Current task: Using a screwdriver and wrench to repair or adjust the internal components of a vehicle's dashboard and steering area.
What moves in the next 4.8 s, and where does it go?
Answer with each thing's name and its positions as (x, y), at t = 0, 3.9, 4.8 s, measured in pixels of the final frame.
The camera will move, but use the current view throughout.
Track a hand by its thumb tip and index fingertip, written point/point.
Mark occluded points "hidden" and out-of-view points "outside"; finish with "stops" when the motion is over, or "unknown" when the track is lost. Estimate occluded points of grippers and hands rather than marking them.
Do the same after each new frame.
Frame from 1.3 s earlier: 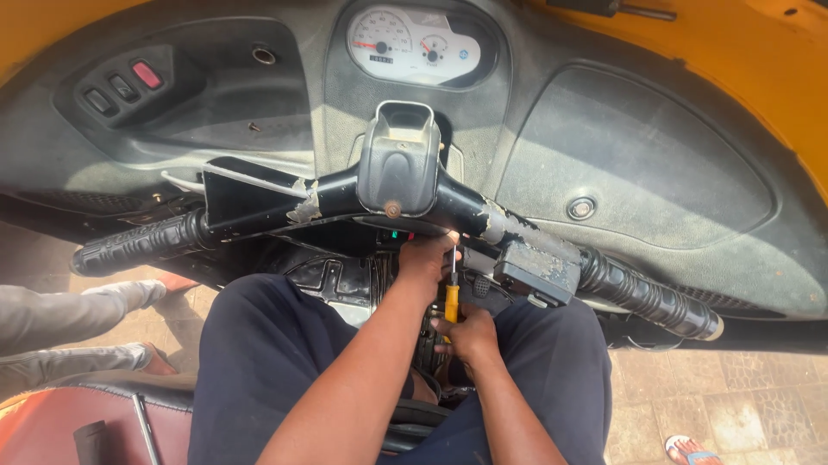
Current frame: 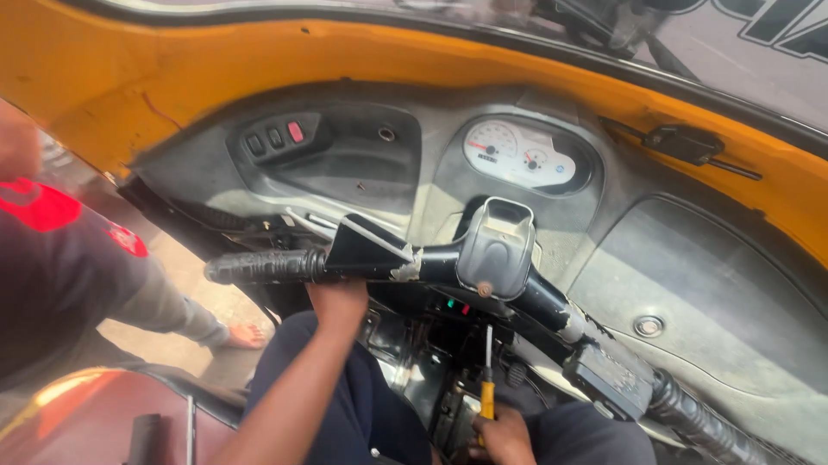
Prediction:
yellow-handled screwdriver: (488, 390) (437, 272) (423, 274)
left hand: (360, 260)/(358, 261) (377, 303)/(375, 314) (370, 293)/(376, 308)
right hand: (476, 422)/(480, 415) (514, 254)/(521, 214) (477, 245)/(501, 223)

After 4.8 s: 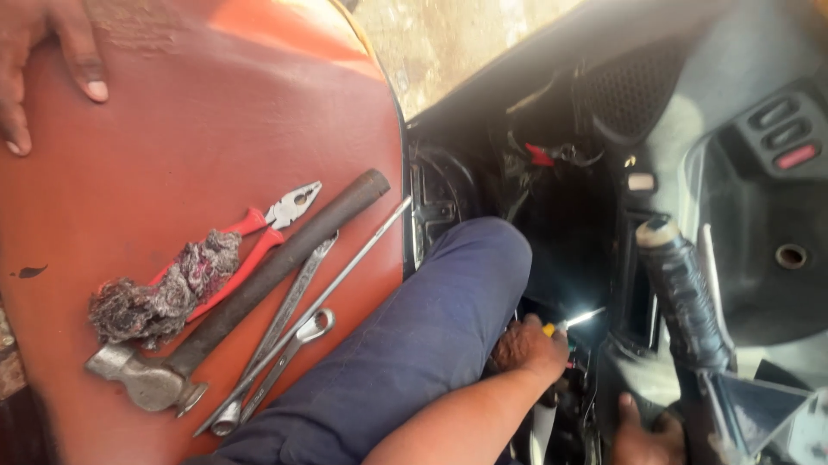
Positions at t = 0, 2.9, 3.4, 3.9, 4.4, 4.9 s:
yellow-handled screwdriver: (554, 328) (527, 283) (249, 329) hidden hidden hidden
long steel socket wrench: (310, 311) (310, 311) (310, 311) (342, 289) outside outside
left hand: (566, 334)/(538, 331) (516, 316)/(492, 282) (272, 311)/(265, 285) (273, 289)/(278, 255) outside/(667, 438) outside

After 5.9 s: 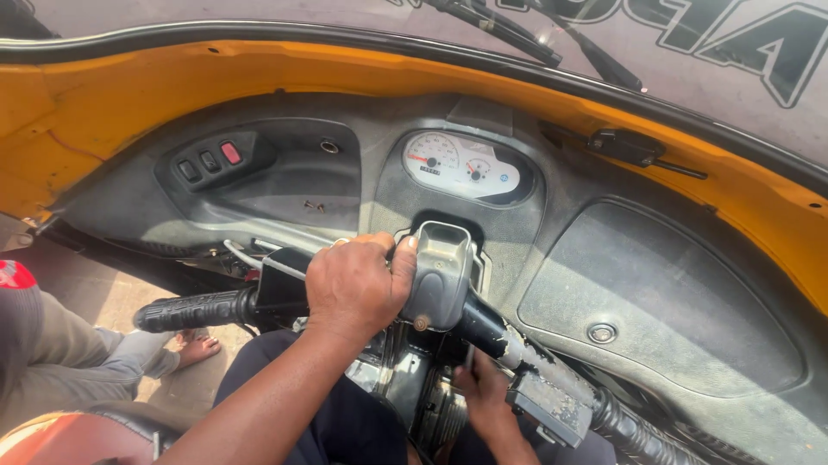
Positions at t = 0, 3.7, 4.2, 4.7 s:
left hand: (412, 243)/(386, 269) (425, 213)/(416, 238) (424, 210)/(410, 233) (430, 203)/(419, 228)

